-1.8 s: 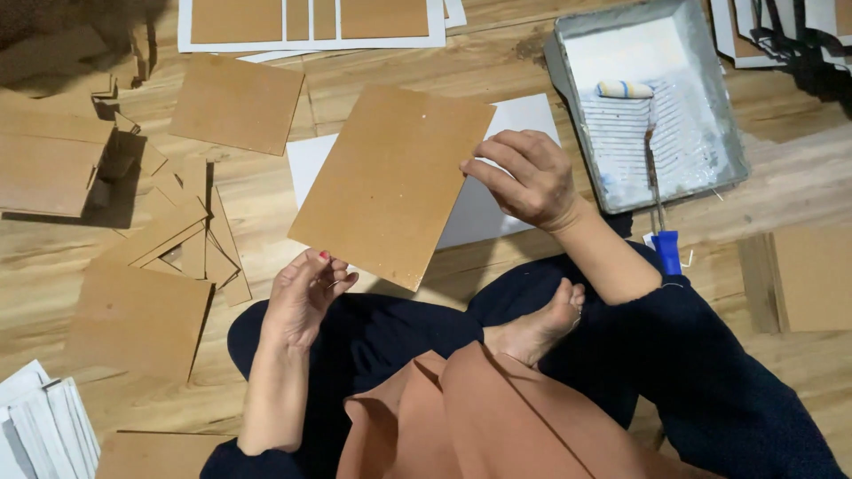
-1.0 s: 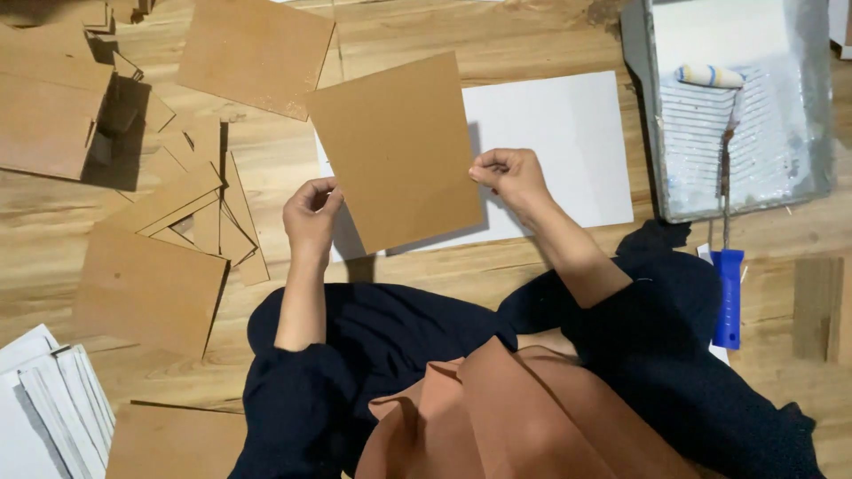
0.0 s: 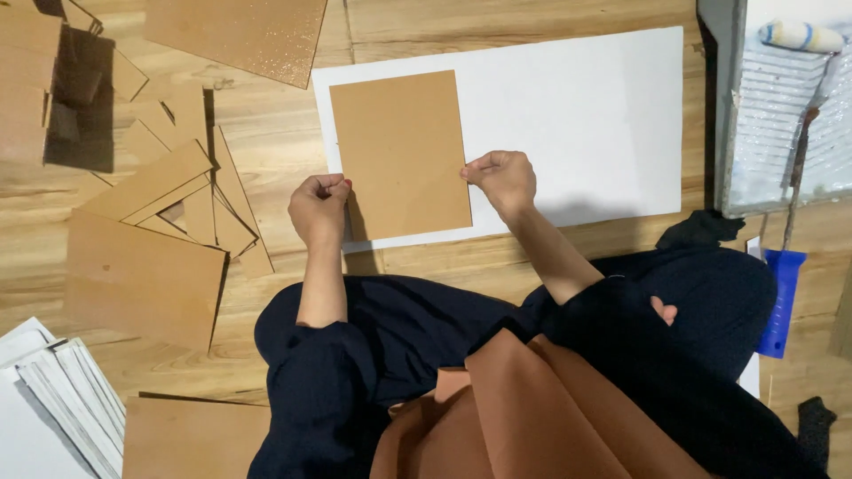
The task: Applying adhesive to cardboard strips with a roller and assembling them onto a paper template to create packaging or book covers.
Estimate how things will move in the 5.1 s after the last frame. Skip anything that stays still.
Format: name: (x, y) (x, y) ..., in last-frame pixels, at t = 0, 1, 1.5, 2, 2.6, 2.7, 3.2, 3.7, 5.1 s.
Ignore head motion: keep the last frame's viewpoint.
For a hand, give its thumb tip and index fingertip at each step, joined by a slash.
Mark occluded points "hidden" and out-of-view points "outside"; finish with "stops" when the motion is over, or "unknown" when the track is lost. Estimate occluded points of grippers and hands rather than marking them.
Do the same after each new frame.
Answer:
left hand: (347, 185)/(342, 181) (348, 186)/(343, 183) (349, 186)/(344, 182) (349, 187)/(344, 183) (348, 188)/(344, 184) (349, 188)/(344, 184) (287, 166)/(285, 160) (68, 131)/(13, 177) (66, 139)/(23, 162)
right hand: (469, 172)/(470, 168) (470, 168)/(473, 167) (468, 168)/(473, 167) (469, 168)/(473, 168) (473, 169)/(473, 169) (473, 171)/(472, 169) (477, 160)/(477, 159) (476, 152)/(478, 160) (483, 150)/(482, 162)

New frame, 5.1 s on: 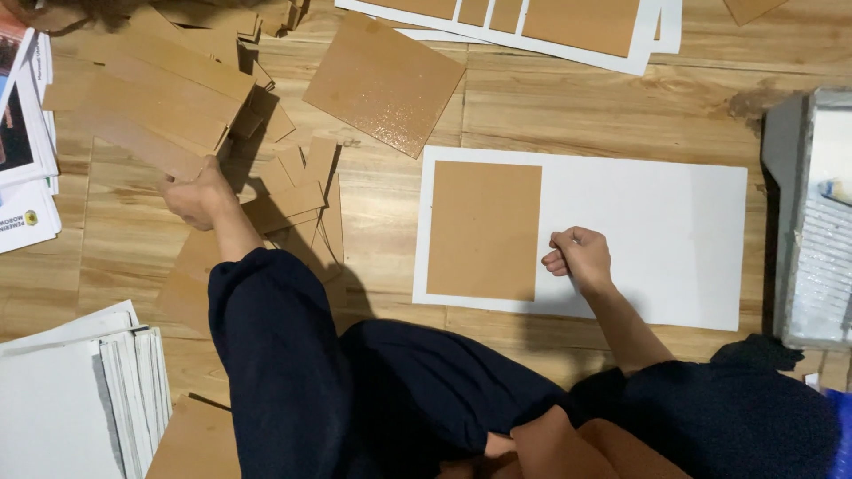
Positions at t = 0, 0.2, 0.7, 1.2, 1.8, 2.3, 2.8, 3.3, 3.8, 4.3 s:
narrow brown cardboard strip: (136, 141) (125, 143) (245, 166) (650, 338) (634, 280) (560, 232) (594, 216) (640, 214) (650, 213) (652, 212)
left hand: (211, 162)/(173, 174) (182, 163)/(153, 184) (247, 249)/(249, 232) (534, 356)/(541, 335) (557, 329)/(526, 262) (535, 249)/(539, 215) (546, 271)/(527, 213) (542, 283)/(530, 230) stops
right hand: (555, 239)/(551, 249) (554, 237)/(550, 246) (553, 250)/(552, 246) (675, 340)/(672, 333) (652, 292)/(656, 292) (571, 243)/(568, 244) (599, 236)/(594, 238) (636, 229)/(631, 232) (644, 226)/(638, 230) (646, 224)/(639, 228)

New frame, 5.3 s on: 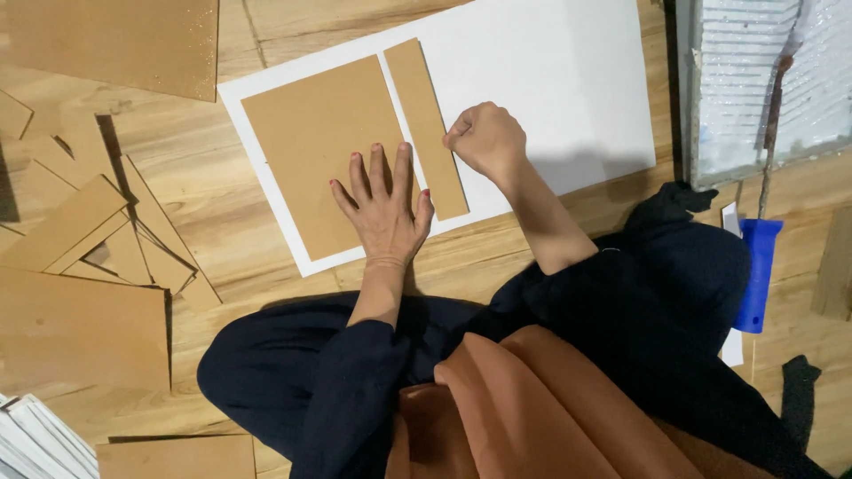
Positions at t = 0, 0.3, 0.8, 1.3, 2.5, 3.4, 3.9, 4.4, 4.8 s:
right hand: (458, 133)/(454, 139) (454, 134)/(454, 139) (458, 137)/(457, 141) (470, 166)/(464, 117) (461, 190)/(447, 127) stops

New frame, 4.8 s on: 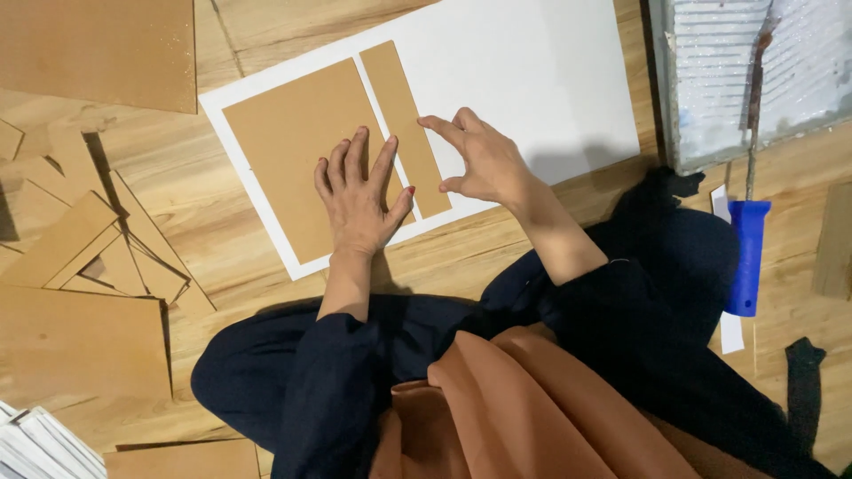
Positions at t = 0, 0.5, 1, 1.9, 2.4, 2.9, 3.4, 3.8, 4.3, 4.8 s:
long white paper sheet: (430, 109) (430, 109) (430, 109) (430, 109) (430, 109) (430, 109) (430, 109) (430, 109) (430, 114) (402, 119)
left hand: (413, 188)/(395, 140) (418, 172)/(390, 109) (419, 173)/(391, 107) (419, 173)/(390, 106) (419, 173)/(390, 105) (396, 178)/(345, 106) (198, 244)/(209, 244) (189, 240)/(211, 244) (218, 229)/(225, 220) (263, 215)/(247, 213)
right hand: (442, 188)/(427, 122) (442, 188)/(429, 123) (443, 189)/(427, 122) (444, 188)/(426, 121) (443, 188)/(425, 120) (452, 177)/(470, 104) (531, 209)/(525, 210) (557, 184)/(543, 199) (549, 158)/(571, 141) (524, 172)/(550, 139)

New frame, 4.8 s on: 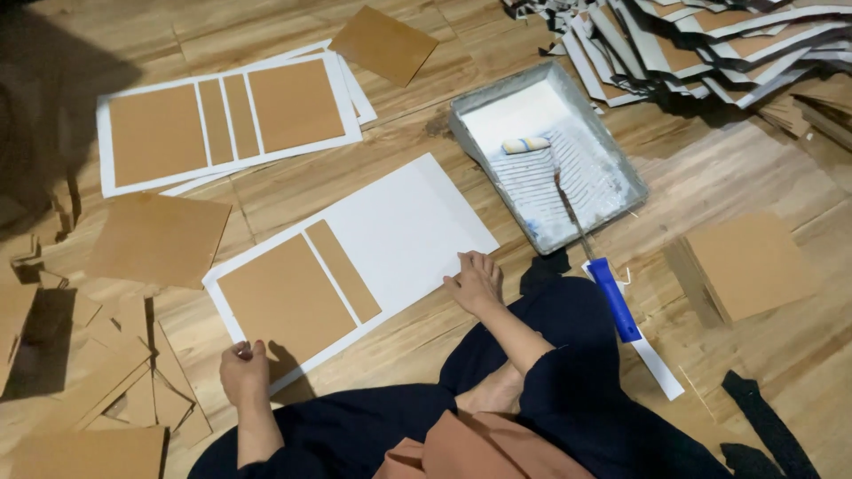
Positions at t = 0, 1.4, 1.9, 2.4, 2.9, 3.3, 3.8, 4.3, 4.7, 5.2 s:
left hand: (256, 344)/(243, 347) (12, 339)/outside (24, 334)/outside (16, 368)/outside outside outside outside outside outside outside

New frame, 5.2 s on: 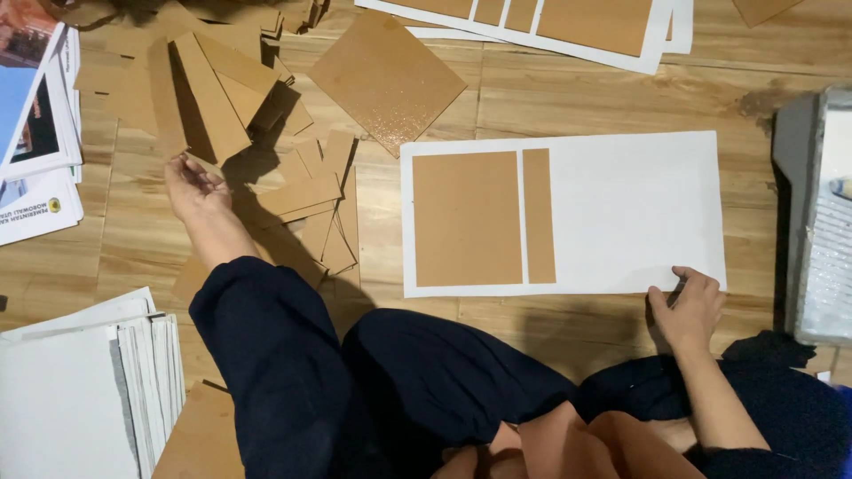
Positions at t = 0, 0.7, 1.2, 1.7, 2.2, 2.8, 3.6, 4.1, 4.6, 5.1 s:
narrow brown cardboard strip: (166, 100) (719, 242) (681, 232) (594, 219) (586, 218) (584, 216) (581, 211) stops
left hand: (178, 156)/(177, 161) (606, 314)/(596, 319) (594, 321)/(590, 303) (535, 229)/(533, 198) (534, 233)/(530, 203) (569, 252)/(564, 210) (574, 256)/(572, 215) (574, 257)/(573, 215) (573, 257)/(573, 215) (560, 245)/(555, 200)
right hand: (656, 290)/(678, 272) (677, 263)/(670, 254) (665, 263)/(663, 261) (601, 243)/(602, 239) (595, 242)/(593, 237) (598, 239)/(595, 238) (595, 235)/(593, 236) stops

